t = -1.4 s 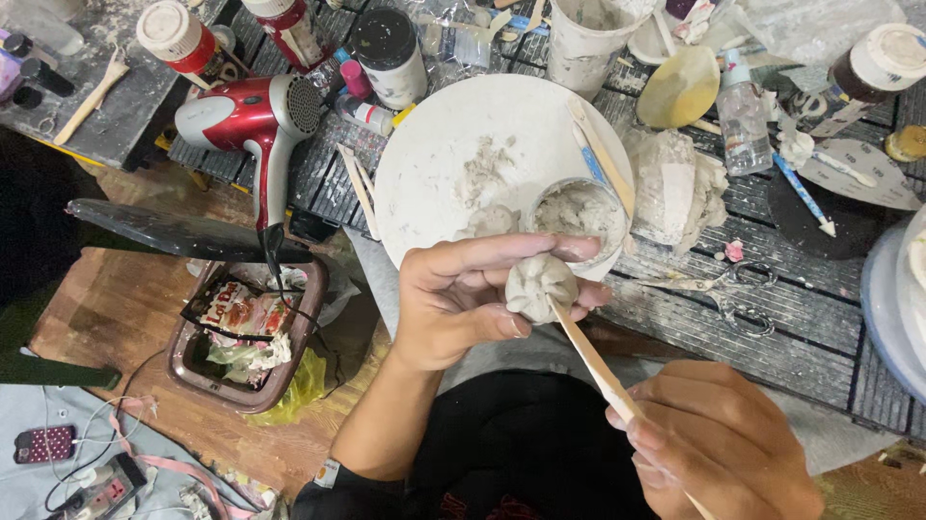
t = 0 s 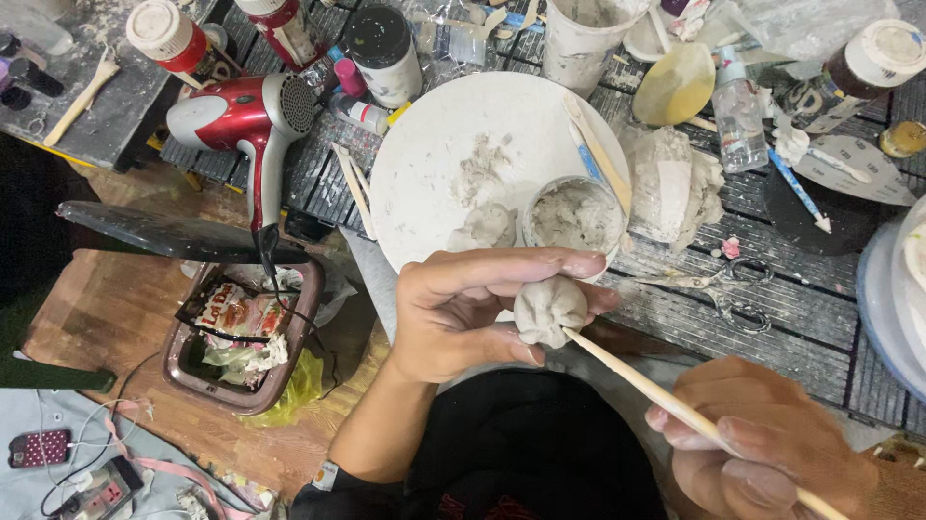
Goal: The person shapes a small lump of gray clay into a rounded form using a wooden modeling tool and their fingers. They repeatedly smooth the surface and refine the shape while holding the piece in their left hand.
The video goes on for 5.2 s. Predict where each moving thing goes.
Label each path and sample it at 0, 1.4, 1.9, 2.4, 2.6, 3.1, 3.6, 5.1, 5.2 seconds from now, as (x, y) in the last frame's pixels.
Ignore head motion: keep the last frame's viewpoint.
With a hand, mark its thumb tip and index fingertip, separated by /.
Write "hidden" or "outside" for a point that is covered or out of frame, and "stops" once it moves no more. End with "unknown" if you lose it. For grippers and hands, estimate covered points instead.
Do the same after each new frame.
small rounded gray clay figure: (548, 311) (553, 304) (556, 294) (556, 297) (558, 296) (559, 295) (553, 266) (550, 292) (550, 301)
wooden knife-shaped modeling tool: (706, 428) (767, 392) (678, 436) (699, 434) (700, 428) (698, 430) (772, 353) (669, 414) (687, 419)
left hand: (534, 355)/(549, 266) (537, 345)/(554, 260) (560, 356)/(539, 260) (565, 351)/(535, 271) (567, 349)/(536, 269) (567, 349)/(539, 254) (572, 305)/(553, 230) (537, 324)/(526, 265) (550, 343)/(529, 281)
right hand: (739, 468)/(744, 393) (828, 401)/(775, 364) (683, 470)/(707, 464) (699, 462)/(709, 413) (724, 460)/(731, 409) (725, 451)/(712, 399) (811, 378)/(788, 349) (686, 443)/(703, 409) (703, 445)/(702, 405)

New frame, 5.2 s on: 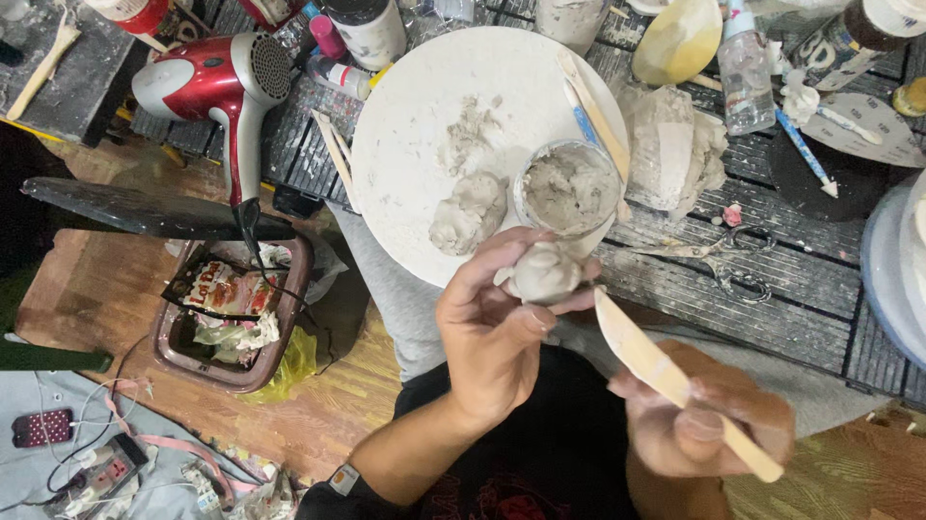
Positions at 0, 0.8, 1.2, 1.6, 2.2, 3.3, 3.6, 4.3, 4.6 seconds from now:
small rounded gray clay figure: (543, 273) (573, 325) (580, 338) (578, 345) (574, 346) (571, 346) (545, 304) (541, 282) (538, 298)
wooden knife-shaped modeling tool: (683, 391) (721, 398) (727, 392) (733, 378) (746, 393) (757, 396) (809, 377) (640, 422) (635, 425)
left hand: (542, 317)/(521, 253) (585, 397)/(546, 305) (585, 408)/(548, 321) (583, 418)/(552, 330) (579, 420)/(549, 327) (577, 418)/(547, 327) (541, 339)/(542, 268) (518, 312)/(534, 239) (530, 336)/(523, 275)
right hand: (698, 417)/(698, 377) (768, 423)/(725, 396) (764, 399)/(732, 379) (781, 376)/(747, 366) (783, 397)/(742, 382) (791, 410)/(750, 393) (867, 380)/(823, 361) (642, 409)/(659, 411) (624, 432)/(648, 419)

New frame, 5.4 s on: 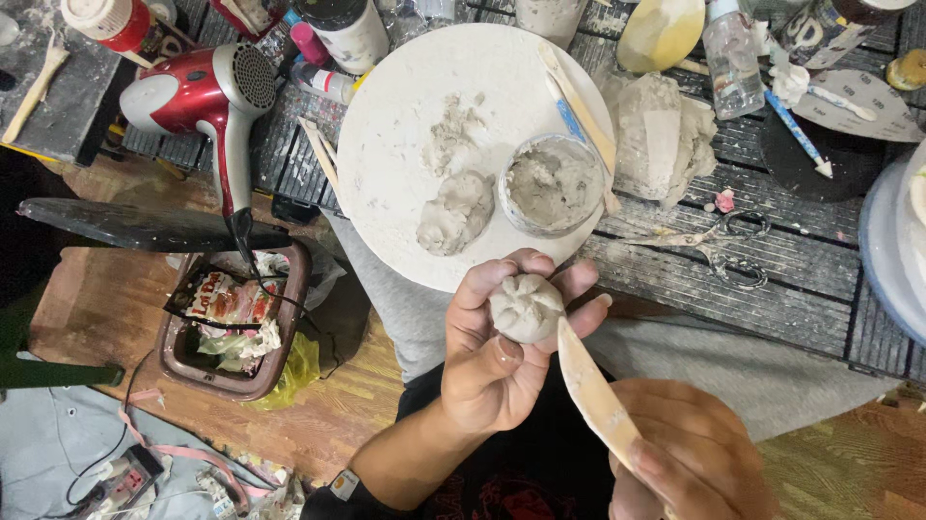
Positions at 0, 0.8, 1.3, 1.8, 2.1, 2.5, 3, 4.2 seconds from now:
small rounded gray clay figure: (525, 308) (522, 313) (531, 308) (550, 255) (560, 241) (559, 228) (512, 180) (515, 243)
wooden knife-shaped modeling tool: (631, 448) (612, 450) (618, 447) (660, 412) (681, 374) (718, 362) (721, 275) (553, 257)
left hand: (509, 346)/(508, 277) (503, 348)/(504, 285) (504, 341)/(517, 274) (528, 282)/(542, 212) (536, 268)/(555, 198) (529, 242)/(557, 183) (470, 198)/(509, 155) (509, 282)/(475, 184)
right hand: (612, 480)/(640, 449) (594, 470)/(614, 442) (606, 462)/(629, 432) (641, 383)/(660, 380) (687, 383)/(688, 349) (728, 385)/(718, 347) (708, 272)/(717, 250) (570, 277)/(562, 258)

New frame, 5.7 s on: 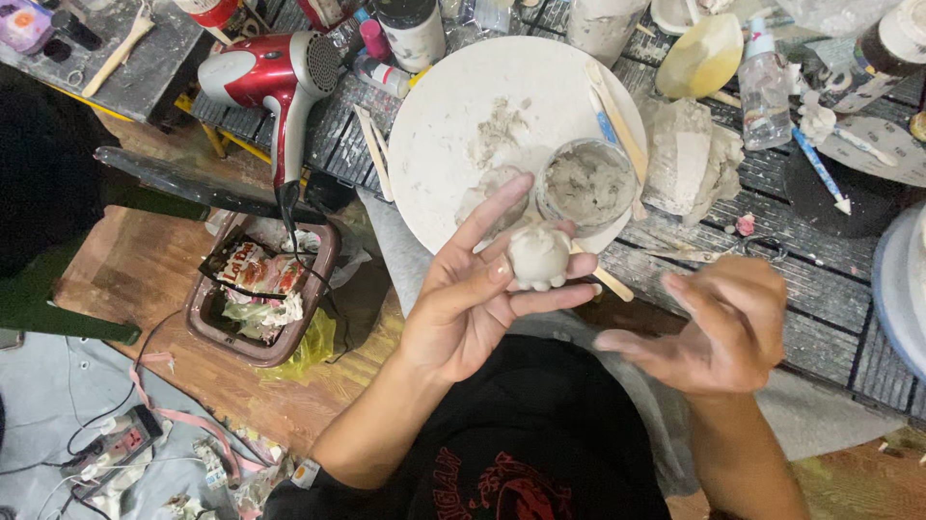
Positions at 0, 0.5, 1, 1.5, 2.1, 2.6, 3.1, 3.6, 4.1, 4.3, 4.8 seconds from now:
small rounded gray clay figure: (537, 256) (544, 292) (547, 303) (554, 307) (566, 326) (581, 302) (568, 288) (558, 266) (578, 287) (581, 297) (569, 289)
left hand: (504, 261)/(524, 178) (510, 274)/(566, 220) (506, 299)/(576, 225) (513, 304)/(579, 221) (524, 269)/(531, 259) (556, 319)/(580, 272) (506, 274)/(565, 240) (567, 311)/(527, 220) (592, 342)/(496, 194) (560, 334)/(559, 234) (532, 291)/(570, 254)
right hand: (594, 335)/(671, 280) (524, 315)/(557, 253) (529, 329)/(559, 258) (538, 321)/(557, 266) (552, 351)/(575, 281) (557, 324)/(598, 245) (551, 309)/(576, 246) (542, 299)/(600, 221) (558, 290)/(583, 245) (562, 315)/(586, 264) (551, 329)/(590, 235)

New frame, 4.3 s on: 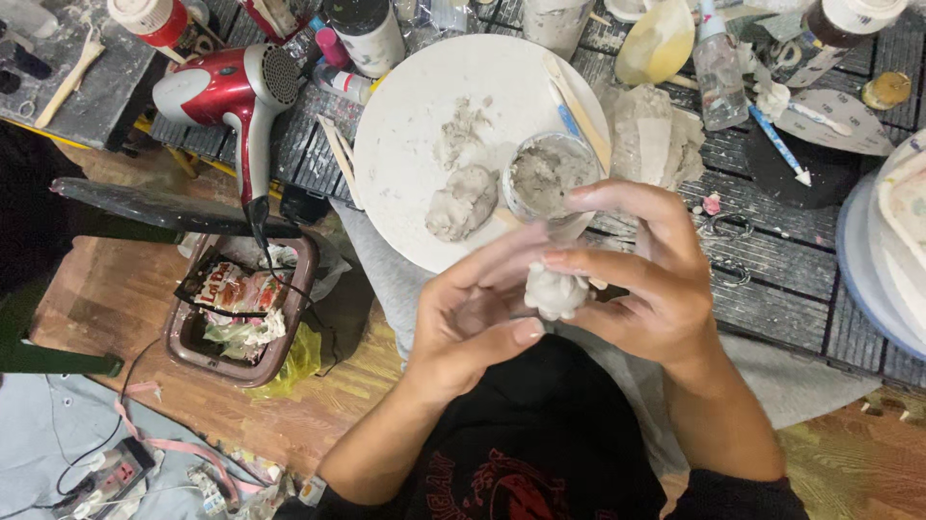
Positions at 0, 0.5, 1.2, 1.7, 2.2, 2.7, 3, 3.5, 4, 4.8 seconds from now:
small rounded gray clay figure: (556, 289) (544, 281) (531, 318) (532, 337) (533, 347) (530, 356) (466, 306) (483, 327) (498, 338) (500, 346)
wooden knife-shaped modeling tool: (514, 221) (514, 221) (514, 221) (514, 221) (514, 221) (514, 221) (514, 221) (676, 269) (605, 276) (608, 285)
left hand: (538, 328)/(530, 227) (508, 287)/(544, 246) (507, 340)/(526, 247) (505, 369)/(521, 264) (517, 377)/(527, 261) (510, 380)/(531, 273) (453, 320)/(473, 263) (470, 325)/(503, 284) (488, 336)/(520, 300) (493, 343)/(525, 313)
right hand: (539, 308)/(556, 256) (529, 323)/(558, 227) (524, 368)/(557, 314) (512, 389)/(544, 375) (534, 477)/(546, 361) (658, 461)/(631, 314) (571, 298)/(607, 241) (735, 259)/(724, 268) (684, 233)/(660, 242) (692, 257)/(672, 256)

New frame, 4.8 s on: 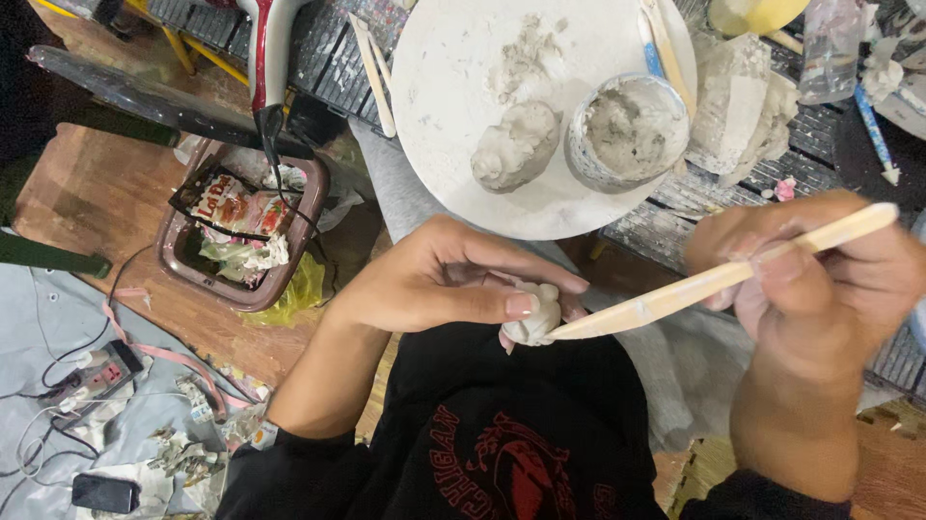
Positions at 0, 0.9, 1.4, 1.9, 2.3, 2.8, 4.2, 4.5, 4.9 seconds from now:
small rounded gray clay figure: (531, 313) (542, 311) (536, 232) (538, 241) (530, 247) (529, 253) (487, 180) (460, 182) (440, 195)
wooden knife-shaped modeling tool: (723, 276) (758, 276) (790, 338) (667, 382) (651, 392) (661, 399) (669, 278) (618, 238) (576, 229)
left hand: (525, 310)/(563, 282) (523, 311)/(568, 267) (545, 274)/(501, 179) (551, 287)/(465, 188) (545, 288)/(457, 206) (540, 295)/(456, 215) (460, 194)/(477, 137) (430, 196)/(449, 148) (409, 204)/(422, 162)
right hand: (779, 250)/(749, 245) (833, 253)/(803, 262) (855, 376)/(837, 344) (720, 426)/(731, 395) (674, 412)/(677, 398) (684, 421)/(691, 408) (690, 283)/(687, 273) (617, 247)/(635, 239) (560, 254)/(597, 234)

